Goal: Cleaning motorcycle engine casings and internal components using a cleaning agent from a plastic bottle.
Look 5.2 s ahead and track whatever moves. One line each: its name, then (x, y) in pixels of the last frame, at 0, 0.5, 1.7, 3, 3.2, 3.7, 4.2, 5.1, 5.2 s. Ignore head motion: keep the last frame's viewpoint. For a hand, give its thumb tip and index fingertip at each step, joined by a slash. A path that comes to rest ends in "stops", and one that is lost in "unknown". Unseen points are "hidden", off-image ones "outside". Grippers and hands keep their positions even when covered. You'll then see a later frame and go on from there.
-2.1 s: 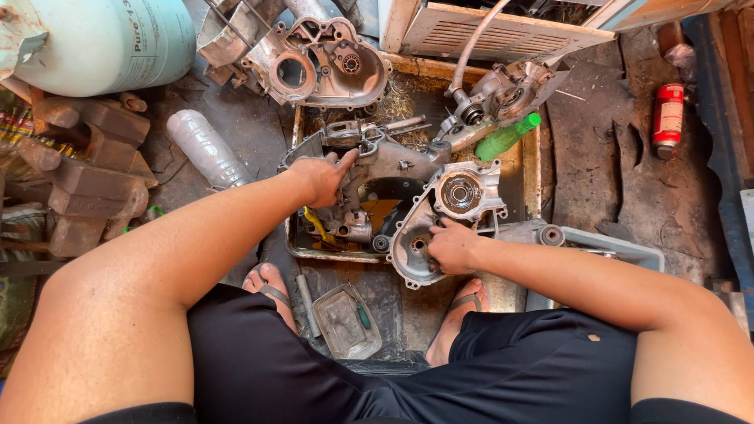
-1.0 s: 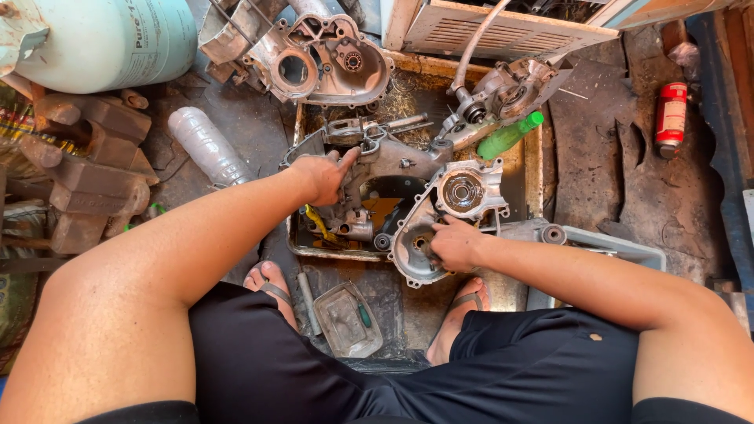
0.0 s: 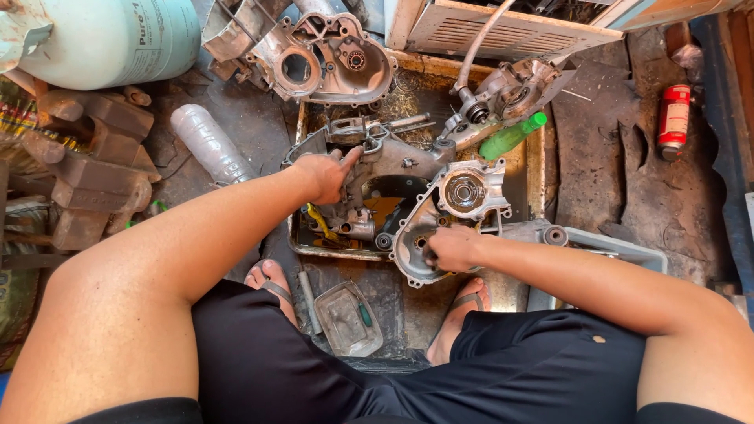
left hand: (345, 194)/(357, 149) (344, 194)/(356, 148) (344, 194)/(356, 148) (343, 193)/(357, 148) (343, 193)/(356, 147) (345, 194)/(357, 147) (349, 193)/(360, 147) (404, 159)/(400, 140) (419, 160)/(419, 143)
right hand: (427, 265)/(435, 266) (433, 268)/(448, 262) (442, 255)/(435, 254) (424, 259)/(418, 256) (433, 260)/(434, 251) (444, 261)/(433, 253) (443, 262)/(435, 256) (506, 114)/(508, 97) (526, 106)/(544, 82)

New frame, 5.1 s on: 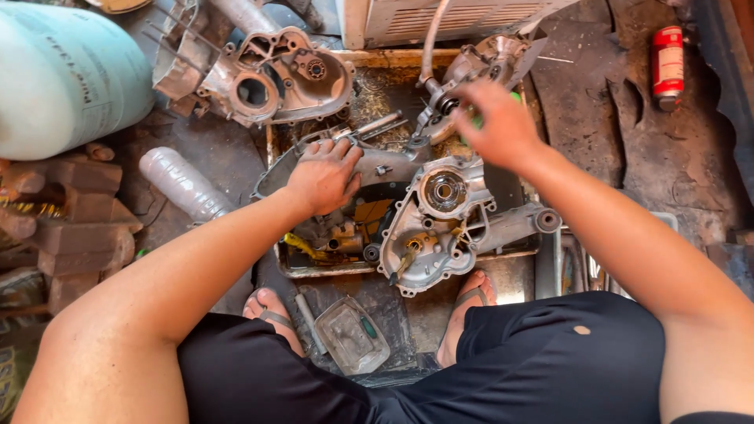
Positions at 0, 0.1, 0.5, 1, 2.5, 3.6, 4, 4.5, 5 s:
green plastic bottle: (476, 119) (476, 119) (482, 126) (338, 118) (295, 169) (284, 168) (282, 162) (281, 153) (282, 155)
left hand: (360, 178)/(353, 159) (375, 176)/(373, 158) (391, 184)/(392, 166) (328, 110)/(381, 129) (334, 214)/(335, 184) (331, 205)/(333, 186) (328, 197)/(331, 174) (327, 191)/(332, 167) (327, 194)/(331, 164)
right hand: (452, 115)/(451, 96) (478, 97)/(493, 67) (493, 118)/(495, 97) (390, 141)/(394, 114) (350, 231)/(356, 225) (344, 233)/(362, 228) (351, 214)/(367, 223) (342, 231)/(372, 234) (351, 224)/(368, 226)

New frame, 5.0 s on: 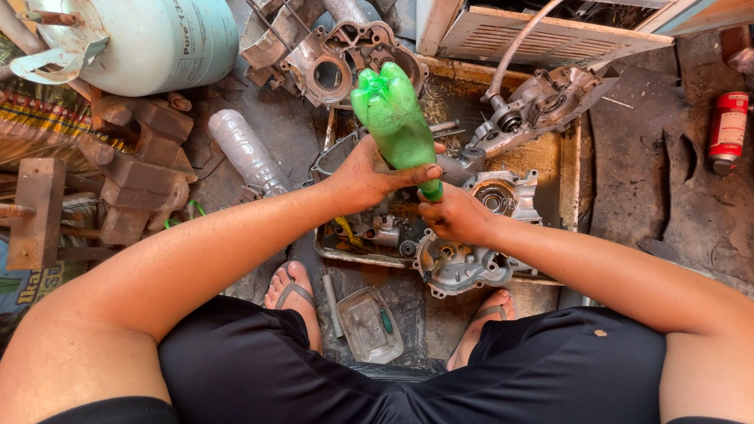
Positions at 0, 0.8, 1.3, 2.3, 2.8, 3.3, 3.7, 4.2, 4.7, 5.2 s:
green plastic bottle: (398, 130) (399, 130) (404, 134) (463, 101) (533, 187) (590, 163) (603, 170) (609, 172) (608, 180) (592, 200)
left hand: (434, 173)/(440, 148) (435, 175)/(441, 149) (440, 185)/(444, 156) (490, 107)/(454, 102) (538, 215)/(515, 184) (461, 233)/(460, 218) (451, 236)/(448, 229) (485, 233)/(482, 233) (476, 228)/(464, 235) (424, 244)/(417, 236)
right hand: (420, 213)/(437, 219) (428, 212)/(413, 202) (427, 211)/(413, 202) (510, 178)/(503, 169) (516, 168)/(511, 160) (554, 181)/(579, 153) (552, 188)/(581, 158) (607, 147)/(600, 149) (575, 172)/(583, 159) (545, 215)/(569, 179)

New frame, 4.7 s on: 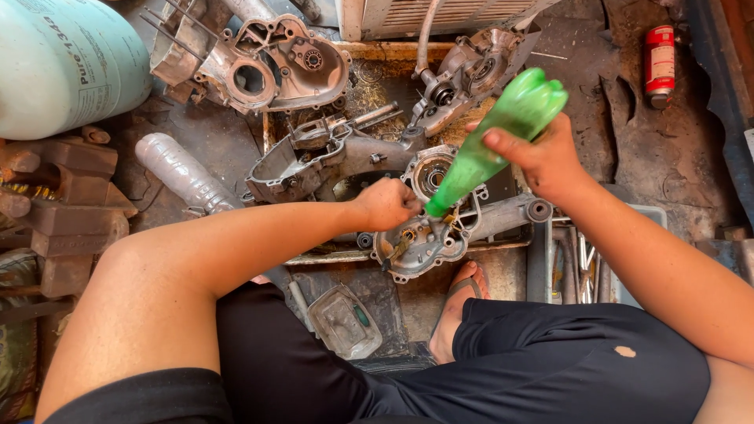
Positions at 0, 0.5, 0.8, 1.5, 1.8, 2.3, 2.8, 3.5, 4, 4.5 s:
green plastic bottle: (500, 139) (485, 163) (487, 149) (490, 93) (549, 126) (518, 112) (470, 105) stops
small cleaning brush: (397, 252) (397, 252) (397, 252) (398, 247) (390, 237) (392, 239) (388, 230) (401, 199) (457, 150) (452, 160)
left hand: (415, 208)/(406, 217) (370, 233)/(365, 226) (368, 229)/(362, 227) (372, 274)/(398, 261) (383, 261)/(388, 250) (392, 238)/(395, 228) (387, 231)/(390, 222) (393, 205)/(390, 190) (352, 198)/(357, 182) (362, 232)/(375, 198)
right hand: (473, 136)/(482, 121) (455, 184)/(467, 144) (452, 177)/(467, 142) (484, 118)/(496, 68) (521, 133)/(514, 99) (508, 114)/(501, 110) (484, 99)/(469, 84) (392, 212)/(399, 209) (446, 154)/(446, 149) (438, 158)/(442, 152)

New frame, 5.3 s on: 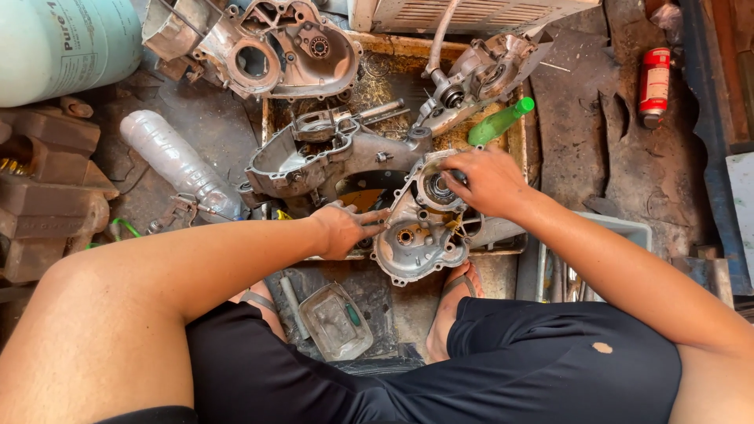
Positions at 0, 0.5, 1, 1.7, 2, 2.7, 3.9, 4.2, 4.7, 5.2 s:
small cleaning brush: (452, 178) (459, 169) (505, 163) (505, 162) (493, 164) (425, 239) (409, 239) (412, 243) (408, 248) (405, 240)
right hand: (442, 175)/(442, 174) (460, 174)/(460, 171) (502, 157)/(502, 161) (498, 162)/(497, 166) (495, 161)/(494, 161) (427, 249)/(425, 235) (431, 262)/(422, 256) (421, 262)/(421, 257) (401, 256)/(405, 252) (420, 261)/(412, 249)

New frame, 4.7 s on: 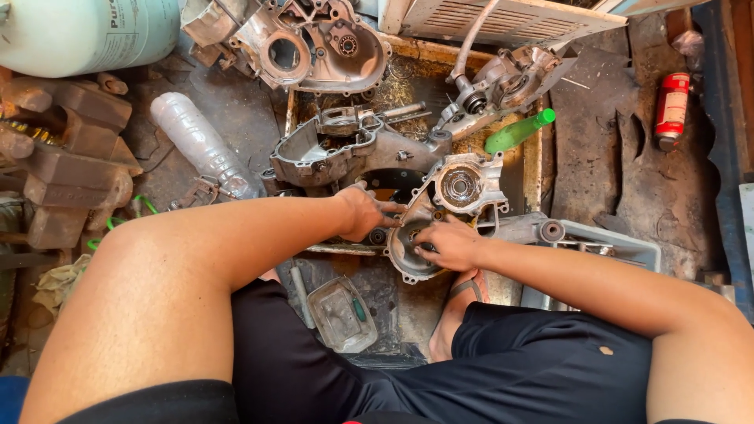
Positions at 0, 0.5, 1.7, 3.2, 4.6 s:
right hand: (416, 252)/(420, 249) (433, 259)/(426, 247) (432, 256)/(428, 247) (426, 246)/(428, 248) (427, 260)/(432, 253)

